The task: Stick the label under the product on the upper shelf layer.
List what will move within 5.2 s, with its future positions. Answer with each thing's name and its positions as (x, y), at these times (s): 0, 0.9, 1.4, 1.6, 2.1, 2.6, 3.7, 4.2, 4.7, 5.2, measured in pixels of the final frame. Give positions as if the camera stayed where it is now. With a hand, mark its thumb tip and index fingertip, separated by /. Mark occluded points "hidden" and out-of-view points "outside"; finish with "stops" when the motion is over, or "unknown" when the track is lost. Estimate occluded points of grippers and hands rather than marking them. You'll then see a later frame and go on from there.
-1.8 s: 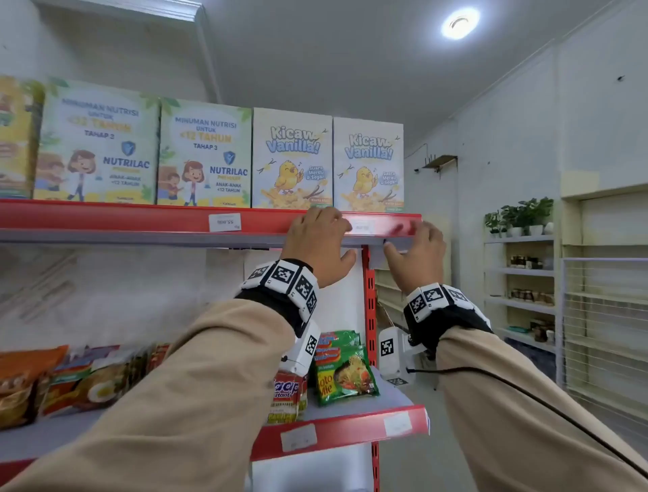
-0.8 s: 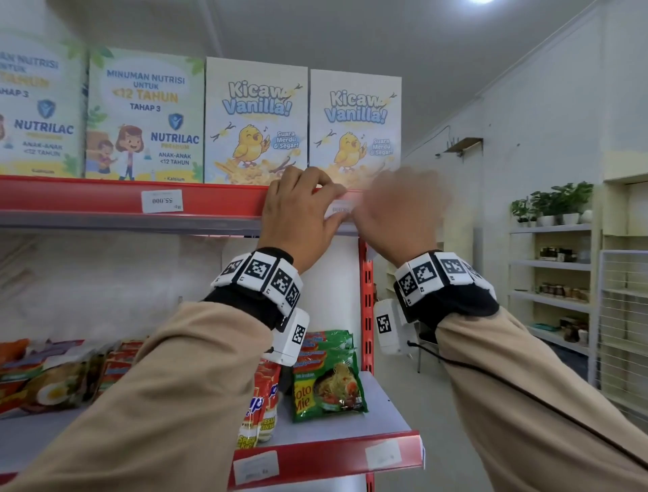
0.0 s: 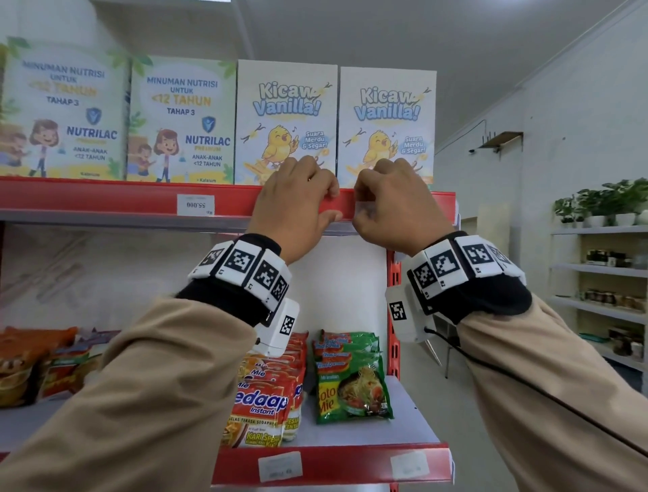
white price label 59.000: (360, 200) (352, 182) (355, 166) (336, 185) (337, 201) (336, 210) stops
white price label 55.000: (195, 205) (195, 205) (195, 205) (195, 205) (195, 205) (195, 205) (195, 205) (188, 205) (181, 204) (171, 156)
left hand: (341, 211)/(332, 191) (333, 177)/(329, 176) (322, 201)/(313, 188) (322, 205)/(310, 192) (327, 198)/(325, 188) (322, 196)/(319, 196) (197, 204)/(209, 178) (172, 205)/(170, 183) (159, 206)/(148, 185) (152, 194)/(141, 187)
right hand: (360, 209)/(360, 197) (351, 188)/(354, 172) (374, 163)/(367, 157) (351, 175)/(343, 173) (347, 195)/(346, 193) (351, 196)/(348, 201) (237, 207)/(243, 183) (193, 206)/(197, 185) (184, 203)/(191, 192) (174, 156)/(182, 144)

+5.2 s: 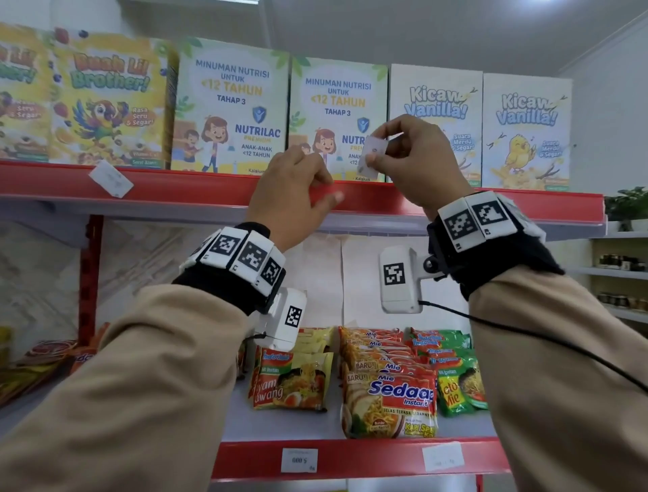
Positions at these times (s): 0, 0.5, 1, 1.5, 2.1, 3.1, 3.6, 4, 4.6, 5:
white price label 55.000: (372, 155) (346, 161) (347, 177) (337, 162) (281, 170) (281, 193) stops
left hand: (342, 191)/(325, 184) (327, 168)/(321, 176) (329, 181)/(323, 182) (299, 201)/(283, 182) (287, 193)/(261, 176) (276, 185)/(267, 185) (276, 185)/(265, 188) (272, 184)/(265, 185) (268, 185)/(250, 176) (187, 177)/(199, 161)
right hand: (369, 155)/(374, 144) (343, 169)/(358, 151) (349, 179)/(344, 165) (346, 153)/(343, 153) (297, 167)/(298, 166) (296, 184)/(300, 186) (299, 183)/(302, 187) (298, 184)/(302, 182) (299, 182)/(298, 174) (232, 171)/(230, 166)

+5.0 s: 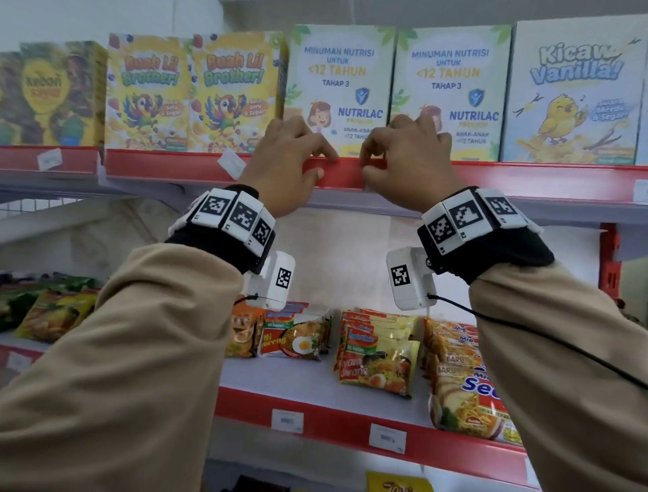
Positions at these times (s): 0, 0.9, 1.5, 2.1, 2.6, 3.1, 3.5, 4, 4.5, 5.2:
small white price label: (232, 163) (254, 178) (243, 170) (227, 160) (227, 181) (221, 169) (194, 162) (199, 173) (195, 167) (197, 173)
left hand: (326, 174)/(336, 159) (228, 186)/(225, 169) (233, 187)/(229, 171) (224, 162)/(227, 165) (227, 176)/(226, 173) (202, 175)/(200, 168) (190, 179)/(180, 158) (190, 166)/(192, 165) (184, 165)/(187, 162) (185, 165)/(189, 167)
right hand: (368, 168)/(365, 162) (260, 175)/(278, 167) (251, 159)/(253, 159) (235, 165)/(236, 161) (238, 176)/(240, 173) (235, 161)/(233, 161) (208, 155)/(205, 154) (208, 170)/(216, 169) (209, 166)/(215, 166) (210, 176)/(215, 168)

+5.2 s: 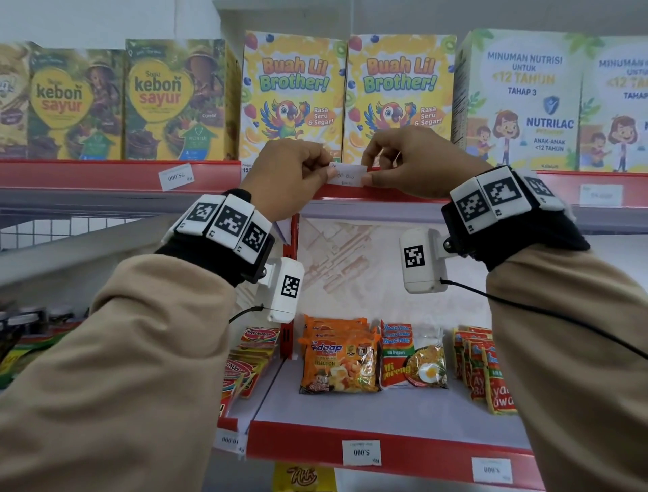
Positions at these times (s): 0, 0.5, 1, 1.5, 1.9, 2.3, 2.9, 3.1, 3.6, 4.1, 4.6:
small white price label: (347, 174) (346, 181) (344, 189) stops
left hand: (332, 166)/(329, 167) (333, 168)/(328, 169) (333, 166)/(323, 175) (333, 170)/(319, 166) (324, 173)/(319, 165) (252, 195)/(268, 195) (164, 195)/(163, 182) (166, 192)/(162, 174) (156, 182)/(156, 157) (158, 183)/(154, 158) (147, 180)/(140, 166)
right hand: (363, 178)/(365, 168) (361, 176)/(364, 174) (361, 176)/(364, 174) (363, 177)/(365, 175) (367, 177)/(373, 168) (325, 194)/(325, 189) (209, 195)/(225, 163) (194, 189)/(221, 156) (178, 177)/(204, 163) (175, 177)/(179, 165) (173, 178)/(174, 169)

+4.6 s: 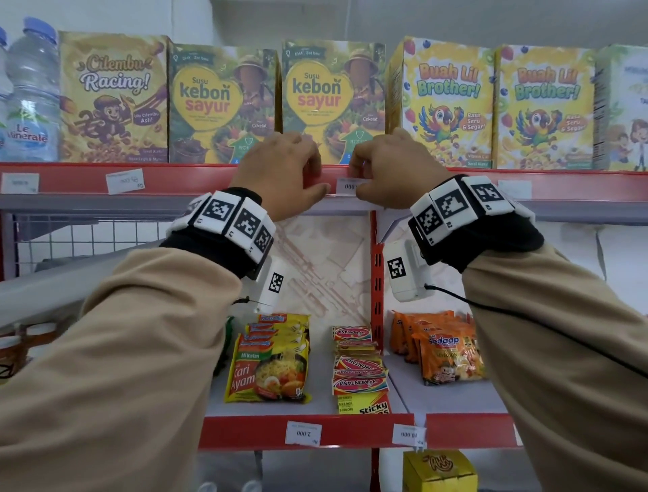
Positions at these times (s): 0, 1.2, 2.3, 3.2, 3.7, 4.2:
white price label 75.000: (350, 187) (317, 161) (276, 159) (275, 179) (275, 184) (270, 184)
left hand: (330, 185)/(316, 171) (309, 154)/(310, 160) (267, 187)/(252, 165) (264, 170)/(262, 167) (263, 172)/(259, 170) (248, 173)/(248, 163)
right hand: (358, 183)/(354, 173) (324, 165)/(333, 157) (295, 150)/(285, 152) (285, 172)/(293, 173) (285, 173)/(293, 172) (277, 178)/(282, 167)

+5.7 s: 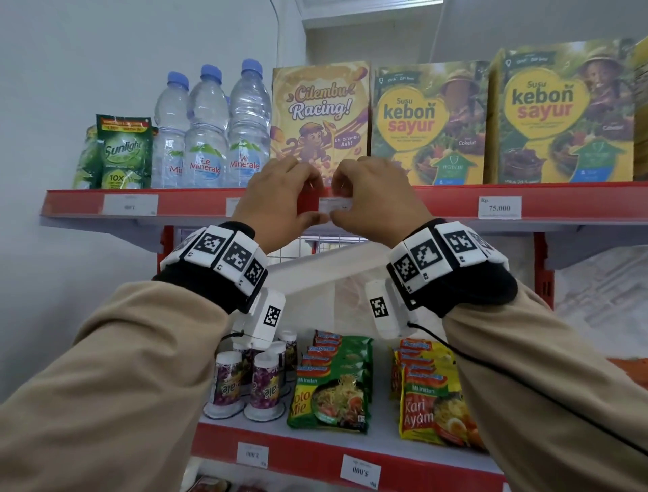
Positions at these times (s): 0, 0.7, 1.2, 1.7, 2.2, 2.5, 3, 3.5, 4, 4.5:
small white price label: (334, 206) (330, 206) (329, 207) (331, 204) (338, 206) (338, 207) (343, 146) (326, 175) (329, 195) (322, 178)
left hand: (327, 218)/(316, 187) (328, 218)/(322, 185) (327, 218)/(324, 189) (327, 219)/(324, 187) (327, 218)/(320, 183) (327, 217)/(319, 186) (324, 183)/(315, 176) (317, 180)/(314, 192) (315, 191)/(314, 189) (300, 188)/(302, 174)
right hand: (333, 207)/(337, 188) (332, 210)/(337, 192) (330, 211)/(335, 192) (335, 208)/(336, 195) (331, 196)/(341, 193) (328, 196)/(338, 195) (344, 142)/(350, 137) (326, 175)/(333, 162) (339, 182)/(335, 177) (340, 176)/(335, 170)

